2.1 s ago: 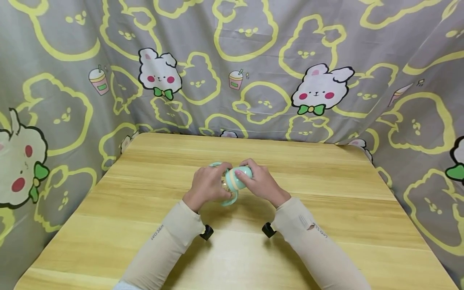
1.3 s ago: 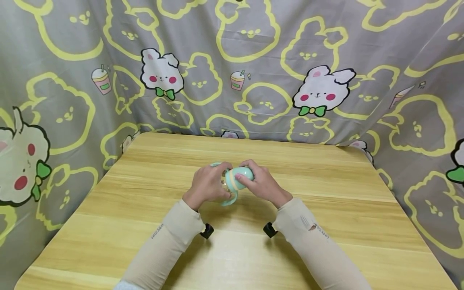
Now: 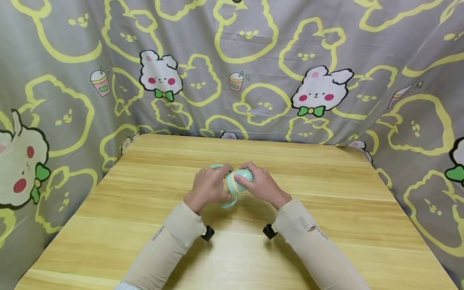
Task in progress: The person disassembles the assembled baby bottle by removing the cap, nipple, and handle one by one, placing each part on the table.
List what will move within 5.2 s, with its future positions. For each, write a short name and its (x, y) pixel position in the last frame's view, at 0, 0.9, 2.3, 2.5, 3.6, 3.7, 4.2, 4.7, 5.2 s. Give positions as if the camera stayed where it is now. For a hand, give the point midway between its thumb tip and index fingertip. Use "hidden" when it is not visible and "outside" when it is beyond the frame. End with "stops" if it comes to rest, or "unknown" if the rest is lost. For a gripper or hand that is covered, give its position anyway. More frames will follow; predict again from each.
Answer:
mint green dome cap: (243, 179) (245, 179) (247, 176) (247, 176) (263, 166) (263, 166) (265, 166) (268, 166) (275, 169)
right hand: (237, 174) (239, 176) (241, 172) (241, 173) (258, 161) (257, 161) (261, 161) (266, 162) (272, 165)

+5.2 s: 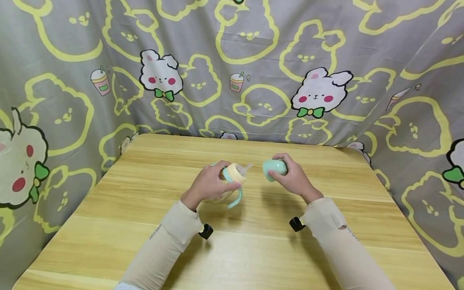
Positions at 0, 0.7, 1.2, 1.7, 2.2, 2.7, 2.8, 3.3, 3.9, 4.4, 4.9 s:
mint green dome cap: (275, 169) (285, 173) (294, 177) (304, 181) (313, 184) (318, 185) (320, 185) (323, 186) stops
right hand: (272, 165) (284, 171) (294, 175) (304, 178) (313, 181) (319, 182) (319, 183) (323, 183) stops

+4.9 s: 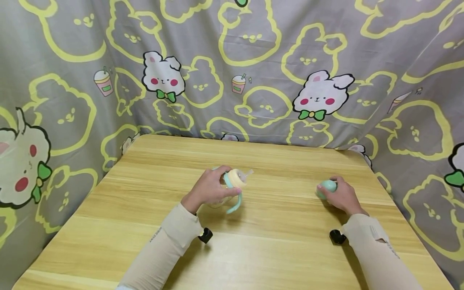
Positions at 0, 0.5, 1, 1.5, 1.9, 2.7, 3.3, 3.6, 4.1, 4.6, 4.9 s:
right hand: (327, 183) (330, 179) (330, 171) (313, 166) (298, 167) (285, 170) (270, 172) (265, 174) (260, 174) (250, 171) (245, 173)

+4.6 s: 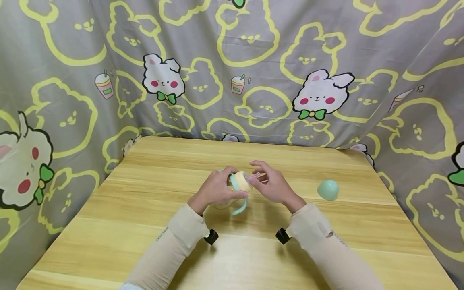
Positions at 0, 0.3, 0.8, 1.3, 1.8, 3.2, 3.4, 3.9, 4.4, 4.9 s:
left hand: (244, 186) (244, 185) (243, 184) (241, 176) (241, 180) (241, 186) stops
right hand: (249, 172) (243, 174) (239, 176) (242, 170) (242, 169) (241, 172) stops

